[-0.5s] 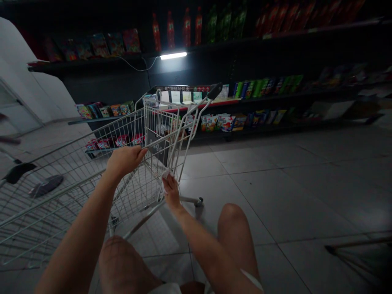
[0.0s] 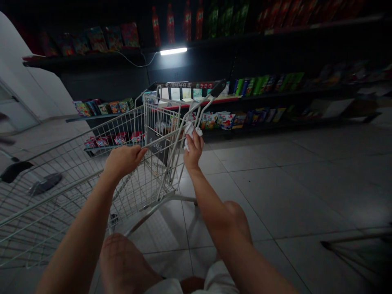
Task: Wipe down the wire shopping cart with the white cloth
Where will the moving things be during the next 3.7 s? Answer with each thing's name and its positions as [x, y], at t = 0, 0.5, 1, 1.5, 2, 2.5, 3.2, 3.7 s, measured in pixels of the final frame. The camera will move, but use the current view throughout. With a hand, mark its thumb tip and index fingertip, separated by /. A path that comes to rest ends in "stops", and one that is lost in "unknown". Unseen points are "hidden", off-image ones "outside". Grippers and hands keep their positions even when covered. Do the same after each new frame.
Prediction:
wire shopping cart: [119, 171] [118, 171] [116, 175] [123, 172] [128, 167] [127, 160] [118, 157] [114, 158]
white cloth: [191, 133] [177, 189] [182, 178] [189, 173] [200, 167] [219, 139] [215, 113] [177, 162]
left hand: [146, 150]/[138, 156] [147, 150]/[138, 156] [145, 153]/[136, 159] [147, 156]/[134, 165] [161, 157]/[154, 147] [176, 146]/[165, 154] [150, 137]/[157, 135] [142, 133]/[148, 144]
right hand: [189, 146]/[185, 136] [180, 194]/[173, 183] [186, 180]/[184, 175] unknown

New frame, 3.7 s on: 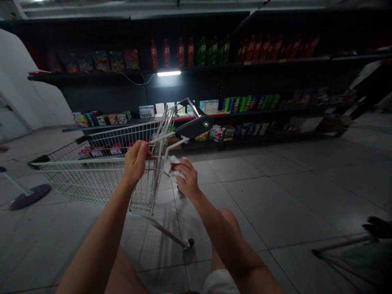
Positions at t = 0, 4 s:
wire shopping cart: [119, 163] [132, 164]
white cloth: [173, 168] [138, 172]
left hand: [144, 143]/[148, 152] [110, 178]/[105, 173]
right hand: [179, 168]/[171, 165] [134, 178]/[129, 170]

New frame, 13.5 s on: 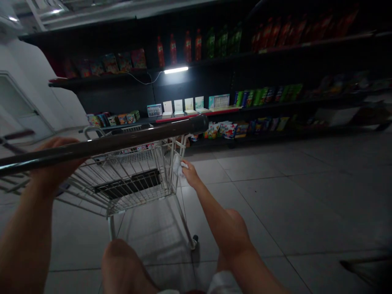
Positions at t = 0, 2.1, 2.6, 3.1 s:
wire shopping cart: [126, 171] [126, 168] [122, 168] [128, 164]
white cloth: hidden [148, 171] [153, 211] [153, 187]
left hand: [92, 157]/[80, 151] [114, 164]/[108, 161] [92, 167]/[87, 165] [95, 167]/[91, 164]

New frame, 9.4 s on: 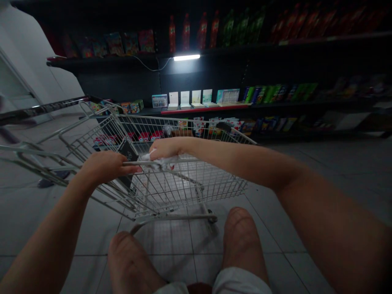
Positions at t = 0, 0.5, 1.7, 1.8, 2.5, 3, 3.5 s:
wire shopping cart: [162, 170] [167, 166] [164, 163] [162, 163] [149, 161] stops
white cloth: [156, 160] [173, 152] [207, 156] [227, 158] [183, 168] [178, 188] [190, 198]
left hand: [140, 171]/[122, 172] [132, 176]/[116, 170] [176, 164]/[161, 167] [172, 166]/[156, 169] [153, 165]/[141, 168] [156, 164]/[140, 168] [156, 161]/[144, 166]
right hand: [153, 159]/[155, 164] [174, 165]/[166, 160] [208, 172]/[204, 163] [223, 172]/[221, 163] [190, 185]/[182, 180] [180, 195]/[175, 193] [194, 202]/[194, 202]

